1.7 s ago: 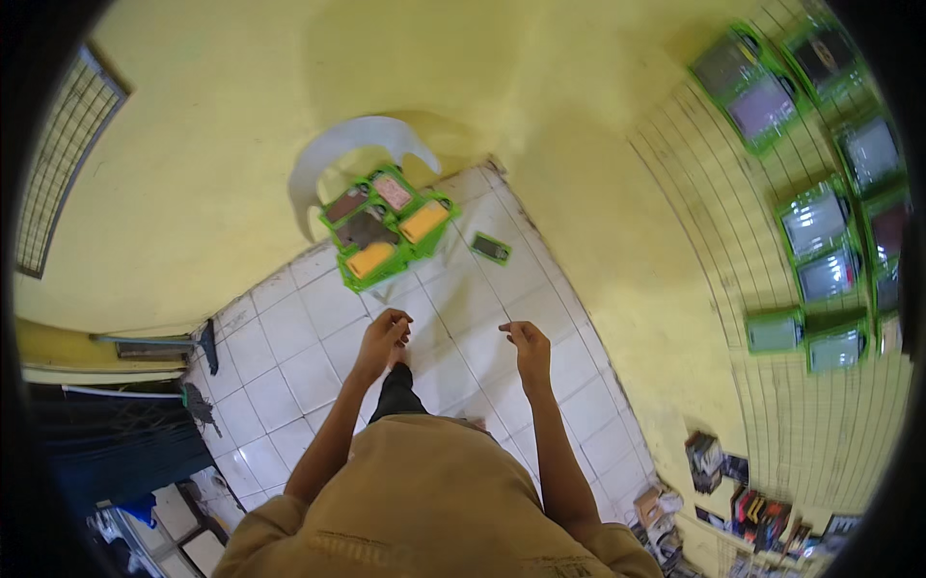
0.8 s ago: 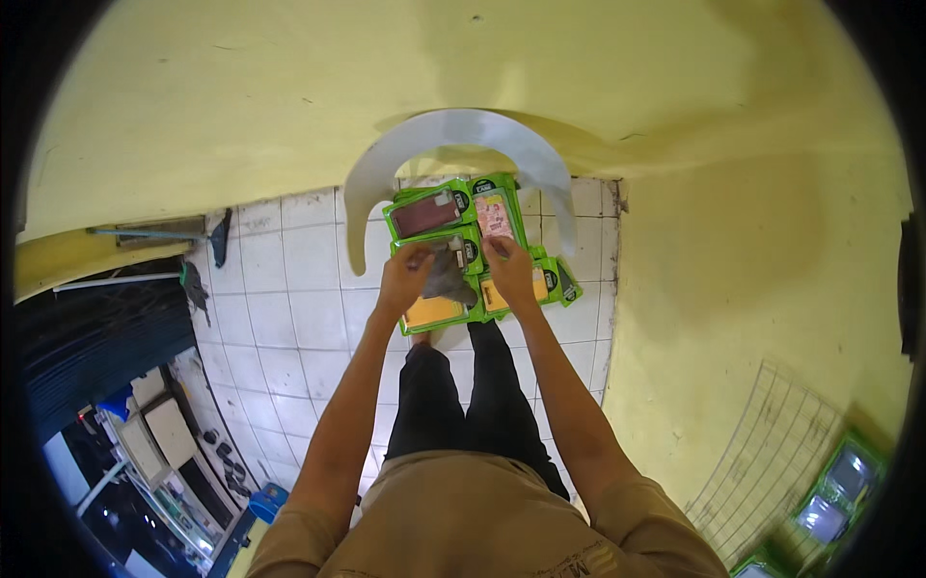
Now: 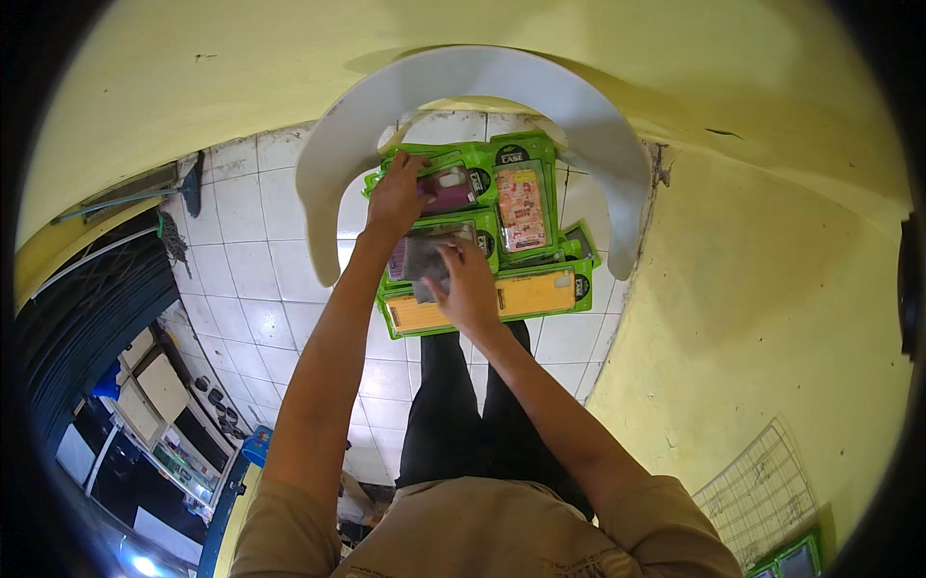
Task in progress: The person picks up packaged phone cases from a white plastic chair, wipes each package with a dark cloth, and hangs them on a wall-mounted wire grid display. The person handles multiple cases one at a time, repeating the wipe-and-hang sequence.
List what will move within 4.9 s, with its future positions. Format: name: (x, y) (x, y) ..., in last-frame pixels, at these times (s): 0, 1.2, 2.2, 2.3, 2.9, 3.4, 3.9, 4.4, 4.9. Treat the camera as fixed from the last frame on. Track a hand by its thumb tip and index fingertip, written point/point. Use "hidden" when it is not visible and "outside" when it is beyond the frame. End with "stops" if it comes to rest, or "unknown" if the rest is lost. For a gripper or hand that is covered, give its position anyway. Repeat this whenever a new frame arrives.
maroon phone case in green package: (435, 189) (287, 499) outside outside outside outside outside outside outside
dark gray cloth: (427, 264) outside outside outside outside hidden outside outside outside
left hand: (430, 200)/(423, 162) (258, 508)/(286, 503) outside outside outside outside outside outside outside
right hand: (431, 276)/(441, 245) (297, 570)/outside outside outside outside unknown

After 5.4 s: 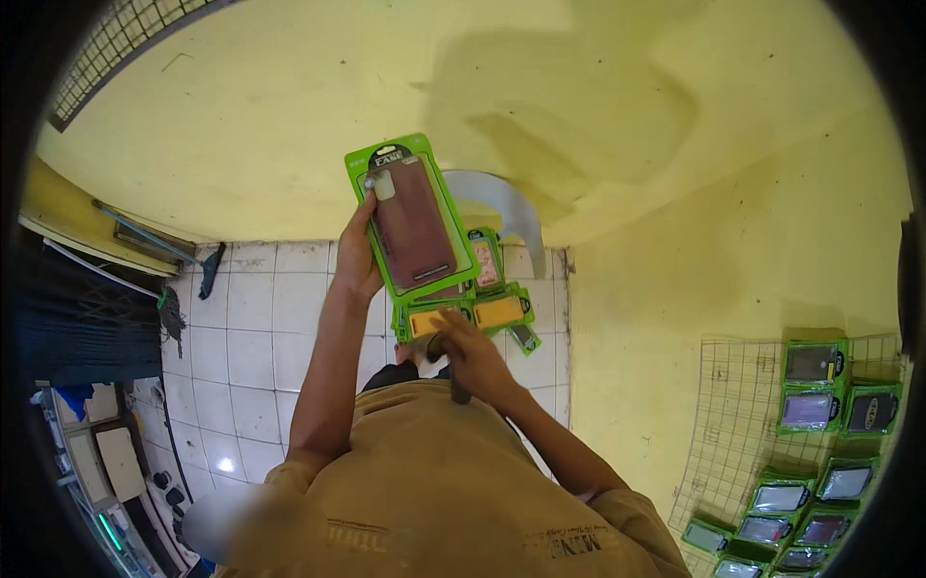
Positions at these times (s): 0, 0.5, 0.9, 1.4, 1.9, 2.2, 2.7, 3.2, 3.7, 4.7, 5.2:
maroon phone case in green package: (411, 220) (386, 310) (426, 330) (561, 480) (562, 565) (636, 559) (700, 542) stops
dark gray cloth: (450, 364) (450, 277) (446, 289) stops
left hand: (370, 196)/(403, 186) (366, 294)/(376, 290) (411, 310)/(423, 308) (577, 471)/(579, 467) (590, 563)/(591, 559) (662, 554)/(661, 550) (723, 544)/(726, 540) (730, 536)/(733, 531) (686, 525)/(693, 517) (404, 460)/(406, 452) (426, 375)/(428, 364)
right hand: (446, 345)/(435, 318) (443, 288)/(446, 268) (463, 318)/(468, 310) (574, 496)/(572, 490) (574, 574)/(570, 571) (646, 570)/(645, 567) (715, 559)/(712, 556) (722, 551)/(718, 554) (661, 559)/(665, 566) (458, 499)/(456, 490) (484, 416)/(486, 407)

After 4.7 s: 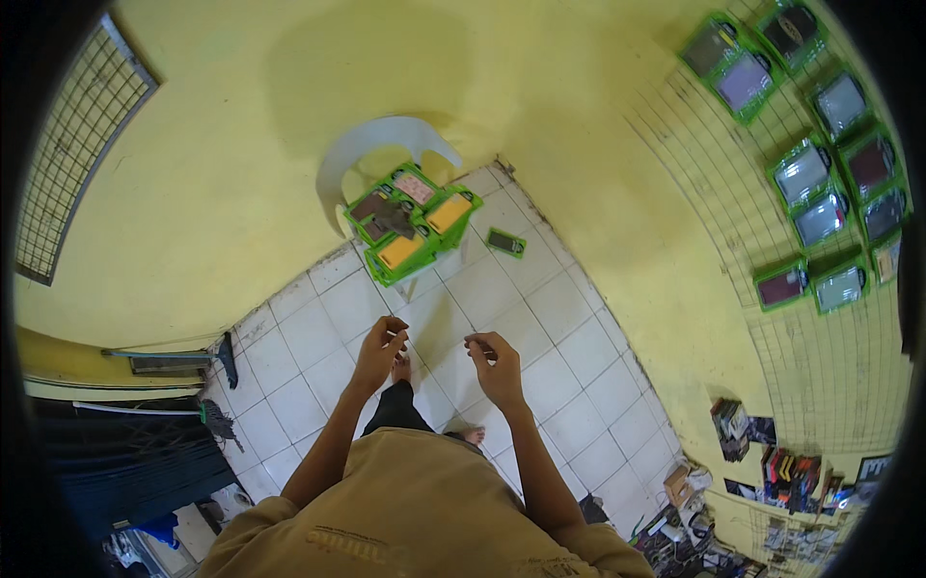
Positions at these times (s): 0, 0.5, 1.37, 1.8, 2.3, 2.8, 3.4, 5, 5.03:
orange phone case in green package: (449, 212) (449, 212) (453, 222) (459, 214) (355, 216) (344, 234) (318, 203) (282, 177) (283, 184)
dark gray cloth: (392, 217) (392, 217) (392, 217) (392, 217) (384, 220) (400, 208) (296, 139) (315, 178) (324, 173)
left hand: (404, 334)/(405, 329) (385, 252)/(385, 247) (439, 229)/(436, 213) (447, 217)/(441, 200) (349, 209)/(346, 213) (332, 228)/(330, 227) (284, 182)/(308, 168) (242, 186)/(264, 156) (240, 186)/(262, 157)
right hand: (474, 344)/(469, 338) (455, 260)/(454, 255) (459, 231)/(471, 230) (463, 224)/(477, 224) (386, 232)/(390, 212) (408, 212)/(404, 198) (306, 163)/(285, 136) (314, 208)/(299, 180) (323, 199)/(312, 172)

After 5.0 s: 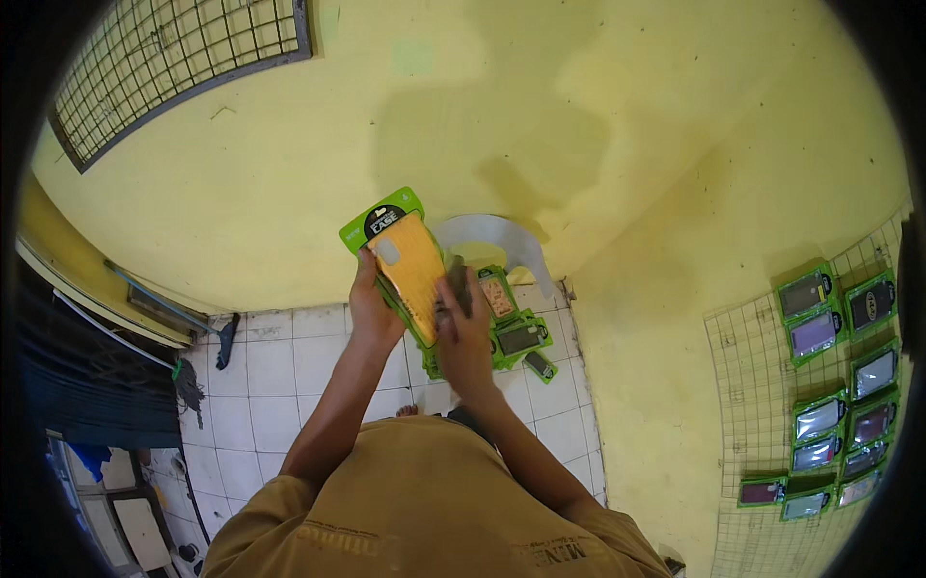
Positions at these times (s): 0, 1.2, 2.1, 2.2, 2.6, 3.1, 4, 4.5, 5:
orange phone case in green package: (404, 267) (433, 294) (426, 343) (427, 351) (489, 349) (600, 427) (690, 517) (761, 479) (761, 480)
dark gray cloth: (457, 286) (445, 303) (474, 319) (465, 323) (486, 319) stops
left hand: (358, 248)/(395, 227) (386, 271)/(426, 258) (416, 320)/(422, 320) (418, 326)/(421, 326) (486, 329)/(486, 328) (584, 415)/(589, 380) (691, 507)/(694, 502) (759, 470)/(769, 462) (750, 473)/(770, 462)
right hand: (446, 315)/(446, 280) (414, 329)/(397, 291) (465, 331)/(467, 317) (464, 338)/(467, 322) (520, 341)/(512, 340) (588, 447)/(594, 445) (694, 526)/(692, 525) (760, 490)/(770, 496) (757, 492)/(774, 494)

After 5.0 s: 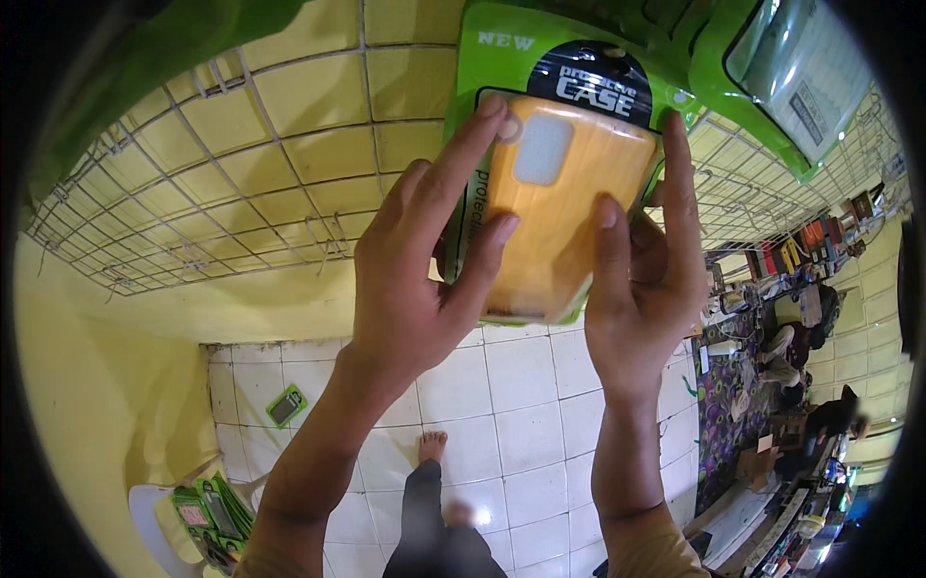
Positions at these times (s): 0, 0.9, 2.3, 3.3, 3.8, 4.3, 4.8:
orange phone case in green package: (557, 188) (586, 199) stops
dark gray cloth: outside outside (231, 550) hidden (170, 576) hidden hidden
left hand: (492, 220)/(480, 113) outside (253, 562)/(225, 553) unknown
right hand: (607, 203)/(672, 124) outside (241, 551)/(224, 538) unknown

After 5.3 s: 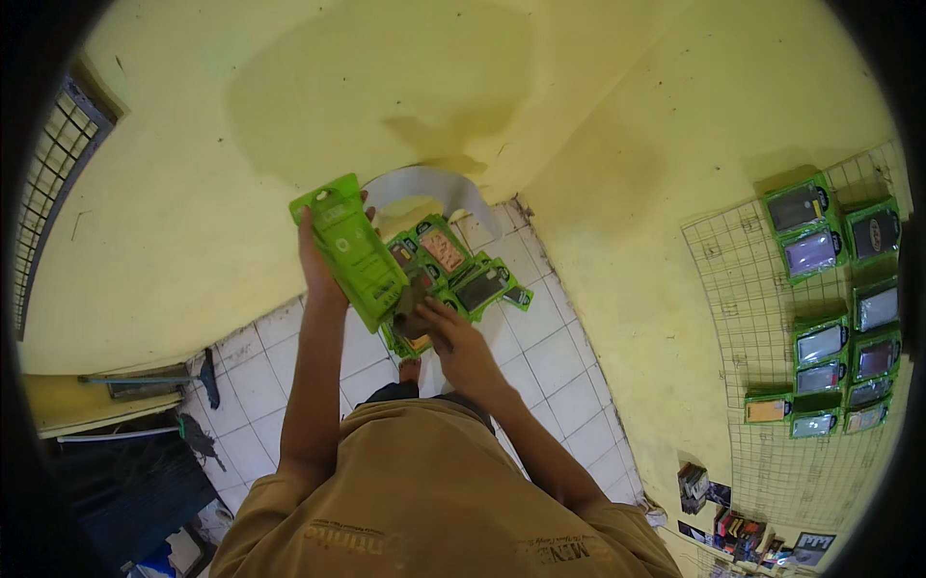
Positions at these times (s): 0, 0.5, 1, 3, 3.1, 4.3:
brownish maroon phone case in green package: (352, 253) (367, 332) (426, 330) (767, 414) (767, 414) (773, 405)
dark gray cloth: (414, 306) (419, 280) stops
left hand: (308, 209)/(353, 189) (343, 310)/(350, 304) (414, 302)/(418, 299) (780, 400)/(779, 394) (782, 401)/(782, 395) (780, 403)/(789, 382)
right hand: (432, 336)/(420, 308) (426, 287)/(428, 271) (465, 329)/(469, 319) (776, 421)/(778, 419) (776, 422)/(777, 420) (771, 420)/(776, 427)

